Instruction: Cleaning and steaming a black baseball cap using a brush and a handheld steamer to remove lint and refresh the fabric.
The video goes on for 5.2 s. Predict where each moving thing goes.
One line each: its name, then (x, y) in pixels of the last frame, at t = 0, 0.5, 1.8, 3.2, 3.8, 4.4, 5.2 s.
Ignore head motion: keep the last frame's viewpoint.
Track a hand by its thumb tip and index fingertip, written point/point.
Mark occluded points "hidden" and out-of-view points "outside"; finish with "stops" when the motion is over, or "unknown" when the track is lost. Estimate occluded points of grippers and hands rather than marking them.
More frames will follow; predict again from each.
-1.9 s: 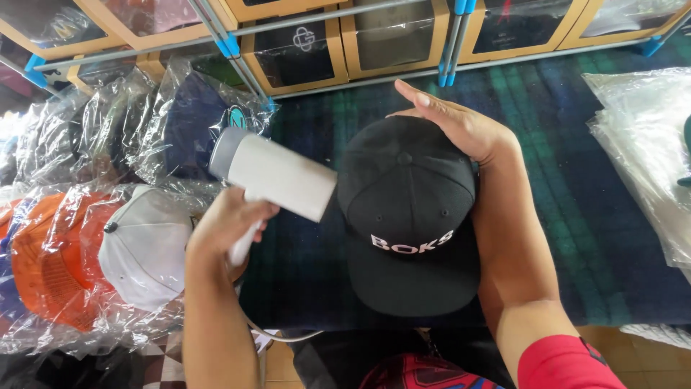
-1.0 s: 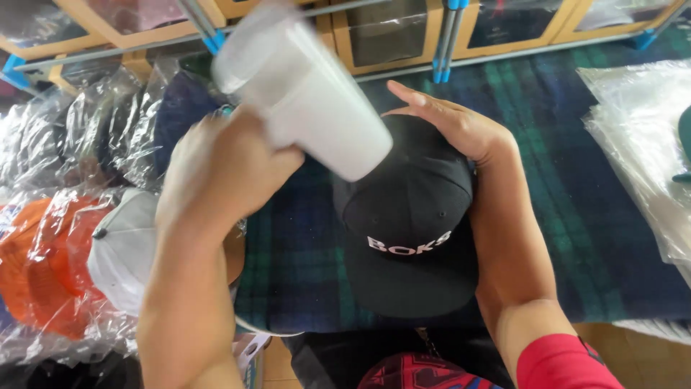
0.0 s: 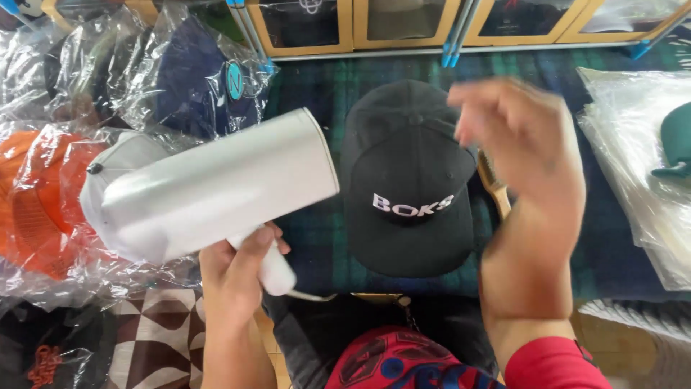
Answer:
white handheld steamer: (221, 189) (572, 139) (476, 28) (553, 163) (541, 141) (482, 28) (462, 54)
left hand: (274, 231)/(279, 233) (520, 268)/(515, 192) (356, 91)/(382, 108) (350, 95)/(371, 120) (352, 95)/(379, 119) (348, 97)/(364, 127) (353, 98)/(372, 127)
right hand: (455, 119)/(443, 103) (515, 225)/(530, 210) (520, 55)/(530, 35) (553, 192)/(537, 194) (553, 167)/(540, 174) (520, 38)/(519, 47) (518, 57)/(532, 53)

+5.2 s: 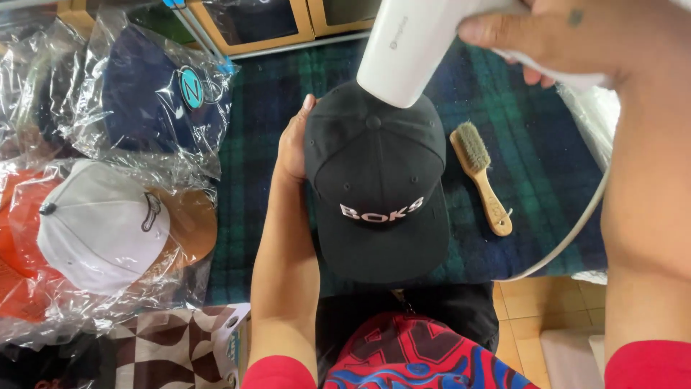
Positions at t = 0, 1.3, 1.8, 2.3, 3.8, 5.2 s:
white handheld steamer: (416, 38) (515, 244) (493, 109) (531, 226) (429, 7) (254, 37)
black BOKS baseball cap: (377, 182) (366, 181) (362, 183) (365, 179) (373, 173) (374, 180)
left hand: (308, 96)/(334, 124) (305, 94)/(330, 125) (308, 95)/(335, 121) (307, 91)/(327, 125) (309, 91)/(344, 95) (236, 113)/(237, 73)
right hand: (473, 37)/(491, 28) (488, 274)/(513, 244) (484, 190)/(544, 170) (506, 257)/(504, 253) (465, 7)/(476, 20) (416, 72)/(405, 61)

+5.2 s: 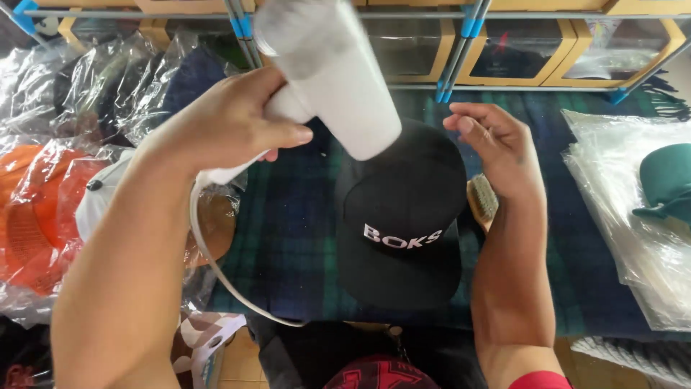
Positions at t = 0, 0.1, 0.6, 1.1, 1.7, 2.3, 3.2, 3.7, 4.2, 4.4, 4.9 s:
white handheld steamer: (329, 76) (347, 74) (436, 57) (479, 61) (347, 64) (334, 83) (414, 77) (275, 139) (286, 111) (279, 168) (385, 146)
left hand: (303, 133)/(306, 101) (312, 125)/(320, 99) (380, 75)/(386, 61) (423, 68)/(423, 37) (318, 91)/(304, 85) (312, 119)/(293, 89) (306, 102)/(307, 92) (282, 184)/(266, 165) (292, 159)/(272, 151) (286, 209)/(251, 179) (355, 210)/(315, 193)
right hand: (453, 125)/(442, 115) (450, 125)/(432, 123) (446, 122)/(416, 128) (446, 141)/(422, 141) (451, 122)/(419, 121) (452, 132)/(417, 125) (451, 134)/(416, 130) (453, 133)/(420, 131) (449, 136)/(420, 127) (449, 139)/(421, 127) (453, 140)/(433, 131)

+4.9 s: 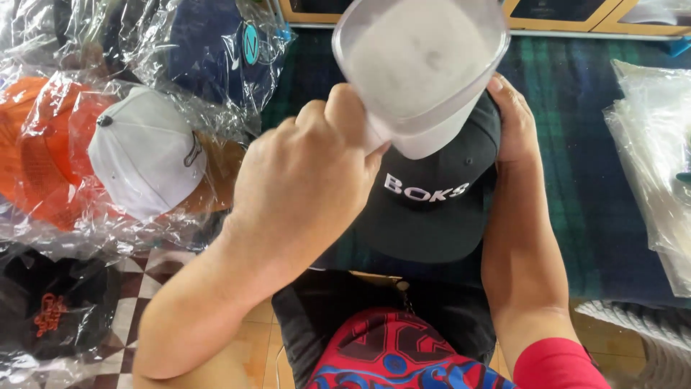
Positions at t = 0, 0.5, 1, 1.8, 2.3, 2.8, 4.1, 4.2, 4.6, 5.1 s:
white handheld steamer: (421, 73) (358, 241) (471, 274) (421, 145) (353, 225) (549, 230) (322, 216) (309, 210) (341, 186) (395, 77)
black BOKS baseball cap: (429, 173) (432, 157) (429, 153) (433, 242) (431, 164) (429, 153) (431, 163) (430, 158) (437, 158) (427, 169)
left hand: (382, 148)/(339, 127) (325, 236)/(313, 225) (420, 241)/(429, 244) (351, 188)/(342, 169) (294, 253)/(301, 243) (445, 216)/(457, 200) (269, 245)/(275, 239) (262, 239)/(262, 239) (297, 217)/(288, 210) (347, 165)/(316, 127)
right hand: (493, 79)/(469, 70) (491, 78)/(467, 62) (492, 79)/(466, 63) (493, 82)/(469, 67) (495, 92)/(469, 69) (498, 91)/(474, 87) (500, 92)/(471, 70) (498, 91)/(470, 67) (496, 87)/(473, 62) (490, 83)/(468, 55)

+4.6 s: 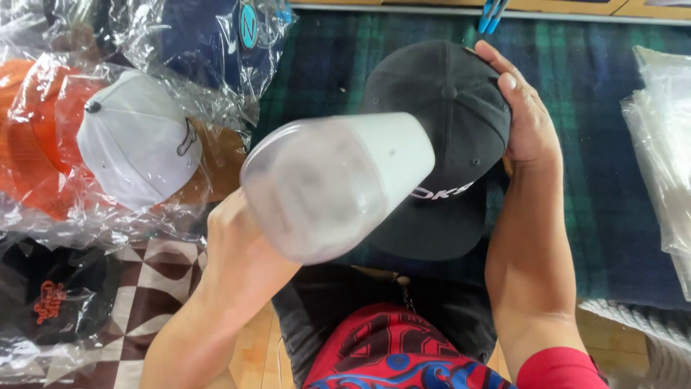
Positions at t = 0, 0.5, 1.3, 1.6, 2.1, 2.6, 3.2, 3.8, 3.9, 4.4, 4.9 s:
white handheld steamer: (337, 182) (392, 66) (373, 4) (291, 96) (328, 31) (281, 87) (588, 38) outside outside outside (637, 95)
black BOKS baseball cap: (437, 151) (427, 163) (425, 154) (429, 156) (427, 153) (429, 155) (395, 139) (430, 161) (430, 159) (430, 153) (428, 160)
left hand: (291, 213)/(281, 206) (342, 160)/(308, 120) (333, 57)/(311, 32) (296, 142)/(281, 137) (319, 76)/(311, 77) (284, 127)/(272, 128) (520, 209)/(498, 110) (360, 64)/(404, 53) (361, 76)/(385, 76) (360, 66)/(401, 60) (367, 79)/(399, 87)
right hand: (501, 76)/(478, 49) (495, 72)/(472, 41) (506, 76)/(481, 47) (505, 79)/(480, 48) (499, 75)/(475, 47) (493, 79)/(472, 54) (491, 202)/(483, 141) outside outside outside (642, 150)/(634, 154)

